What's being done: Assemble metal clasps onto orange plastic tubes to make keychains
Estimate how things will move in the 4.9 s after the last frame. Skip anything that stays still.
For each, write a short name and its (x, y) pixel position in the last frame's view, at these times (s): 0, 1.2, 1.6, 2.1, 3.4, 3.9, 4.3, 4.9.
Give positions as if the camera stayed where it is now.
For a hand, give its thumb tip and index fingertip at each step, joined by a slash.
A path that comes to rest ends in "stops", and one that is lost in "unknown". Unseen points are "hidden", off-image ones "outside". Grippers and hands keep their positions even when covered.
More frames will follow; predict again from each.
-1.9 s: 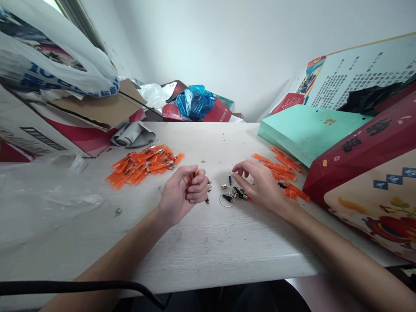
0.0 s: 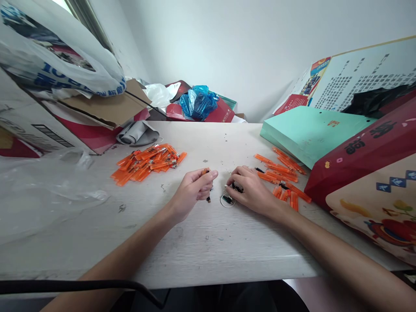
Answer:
translucent orange plastic tube: (206, 172) (214, 189) (215, 189) (214, 189) (201, 178) (201, 178) (200, 179) (215, 188)
small silver metal fitting: (227, 185) (225, 183) (226, 183) (226, 183) (208, 162) (208, 162) (207, 163) (222, 173)
small orange plastic cap: hidden hidden hidden hidden (252, 190) (251, 190) (255, 177) (230, 177)
left hand: (218, 173)/(206, 185) (231, 193)/(231, 191) (230, 193)/(229, 195) (230, 190)/(225, 199) (208, 163)/(211, 171) (208, 163)/(212, 171) (207, 163)/(212, 172) (222, 175)/(223, 187)
right hand: (228, 187)/(231, 190) (229, 187)/(226, 185) (230, 186)/(227, 184) (230, 187)/(227, 185) (257, 191)/(254, 192) (253, 195)/(251, 194) (253, 185)/(258, 185) (230, 181)/(231, 179)

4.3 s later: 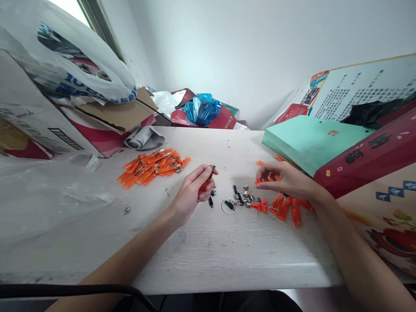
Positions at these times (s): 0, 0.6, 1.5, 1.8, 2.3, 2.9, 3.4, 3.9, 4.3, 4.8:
translucent orange plastic tube: (205, 183) (219, 192) (223, 193) (222, 193) (224, 195) (224, 198) (214, 184) (214, 186) (209, 184) (205, 180)
small silver metal fitting: (213, 167) (227, 178) (230, 179) (229, 179) (231, 180) hidden hidden hidden hidden hidden
small orange plastic cap: (258, 182) (235, 181) (231, 183) (231, 183) (232, 186) (231, 186) (219, 175) (220, 177) (216, 174) (212, 169)
left hand: (213, 167)/(217, 176) (227, 179)/(227, 191) (229, 181)/(228, 195) (228, 182)/(228, 194) (230, 182)/(227, 197) (231, 184)/(232, 196) (219, 172)/(214, 186) (220, 174)/(215, 188) (215, 172)/(212, 185) (211, 168)/(213, 179)
right hand: (257, 190)/(261, 190) (235, 185)/(236, 184) (233, 187)/(231, 186) (234, 185)/(230, 184) (235, 184)/(233, 189) (235, 183)/(236, 188) (240, 179)/(237, 177) (219, 177)/(218, 178) (223, 178)/(219, 172) (213, 178)/(215, 183)

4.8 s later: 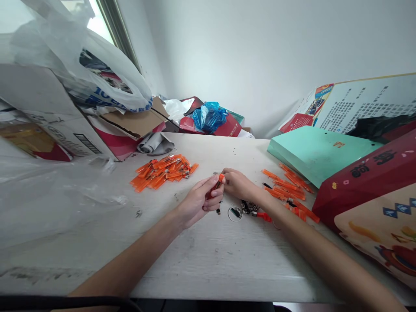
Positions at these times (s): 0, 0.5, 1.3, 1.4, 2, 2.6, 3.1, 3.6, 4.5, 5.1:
translucent orange plastic tube: (214, 188) (196, 173) (208, 178) (208, 178) (215, 187) (215, 190) (220, 193) (219, 193) (205, 183) (212, 186)
small orange plastic cap: (222, 178) (200, 164) (213, 170) (213, 171) (225, 181) (227, 184) (229, 188) (227, 189) hidden hidden
silver metal clasp: hidden (212, 185) (221, 184) (221, 184) (233, 189) (230, 189) (233, 191) (232, 194) (237, 187) (241, 183)
left hand: (220, 176)/(222, 187) (200, 163)/(204, 169) (212, 168)/(215, 177) (213, 168)/(217, 177) (226, 186)/(227, 189) (227, 187)/(227, 191) (230, 194)/(230, 194) (230, 194)/(228, 199) (213, 177)/(204, 190) (217, 176)/(209, 192)
right hand: (220, 185)/(222, 190) (216, 185)/(210, 181) (223, 186)/(220, 187) (224, 185)/(220, 187) (236, 189)/(232, 186) (231, 188)/(227, 188) (232, 189)/(228, 191) (230, 192)/(226, 191) (240, 180)/(236, 177) (241, 178)/(233, 184)

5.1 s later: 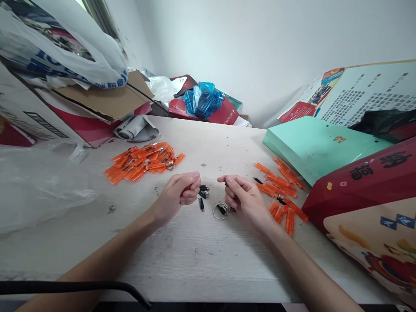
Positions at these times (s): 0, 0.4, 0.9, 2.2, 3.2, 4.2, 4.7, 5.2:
translucent orange plastic tube: (193, 184) (198, 186) (199, 190) (199, 192) (198, 193) (205, 204) (207, 202) (202, 203)
small orange plastic cap: hidden (208, 181) (213, 186) (210, 189) (210, 190) (215, 194) (217, 198) (211, 200)
silver metal clasp: (226, 183) (219, 183) (218, 187) (214, 188) (214, 189) (216, 193) (222, 186) (218, 192)
left hand: (200, 174)/(189, 192) (210, 184)/(208, 185) (214, 190)/(212, 189) (216, 194)/(215, 196) (216, 196)/(216, 194) (212, 190)/(213, 202) (211, 186)/(218, 201) (214, 187)/(209, 207)
right hand: (227, 177)/(218, 182) (220, 187)/(216, 180) (216, 193)/(215, 188) (218, 189)/(214, 185) (219, 193)/(221, 176) (215, 199)/(215, 192) (220, 191)/(225, 181) (215, 198)/(217, 196)

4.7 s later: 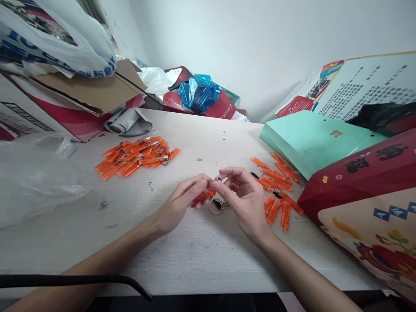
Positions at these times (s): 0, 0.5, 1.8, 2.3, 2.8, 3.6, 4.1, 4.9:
translucent orange plastic tube: (202, 197) (196, 198) (193, 204) (193, 203) (192, 201) (188, 188) stops
small orange plastic cap: (211, 192) (205, 195) hidden hidden hidden (190, 184) stops
silver metal clasp: (216, 180) (212, 186) (207, 191) (208, 192) (209, 190) (205, 186) (206, 190) (213, 188)
left hand: (206, 180)/(213, 196) (208, 182)/(203, 202) (205, 191)/(192, 211) (204, 189)/(193, 209) (204, 183)/(196, 205) (199, 177)/(184, 195) (205, 177)/(195, 198) (210, 183)/(198, 201)
right hand: (214, 185)/(219, 175) (209, 192)/(211, 191) (206, 199)/(203, 191) (205, 200)/(206, 195) (206, 197)/(208, 195) (206, 195)/(208, 193) (204, 197)/(206, 193) (209, 192)/(209, 188)

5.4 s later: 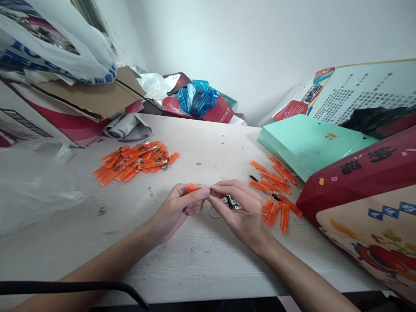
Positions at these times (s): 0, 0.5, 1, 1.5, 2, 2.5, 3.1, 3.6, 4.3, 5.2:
translucent orange plastic tube: (189, 192) (190, 192) (189, 190) (187, 192) (187, 191) (187, 190) (184, 189) (184, 190) (178, 202) (179, 203)
small orange plastic cap: (191, 187) (192, 187) (190, 186) (187, 188) (188, 187) (187, 185) (186, 182) (185, 183) (176, 204) (177, 203)
silver metal clasp: (212, 191) (212, 191) (210, 189) (209, 195) (206, 197) (210, 191) (212, 188) (212, 189) (212, 196) (210, 196)
left hand: (210, 189)/(196, 206) (211, 189)/(197, 206) (209, 186)/(194, 204) (208, 188)/(193, 208) (211, 187)/(197, 206) (205, 183)/(203, 203) (211, 187)/(206, 193) (209, 188)/(207, 191) (207, 201)/(210, 193) (206, 198)/(212, 192)
right hand: (212, 195)/(209, 194) (212, 195)/(209, 194) (211, 192)/(203, 186) (212, 196)/(205, 195) (207, 204)/(202, 195) (212, 194)/(205, 190) (214, 190)/(209, 188) (214, 192)/(214, 188) (212, 204)/(212, 195) (211, 205)/(212, 196)

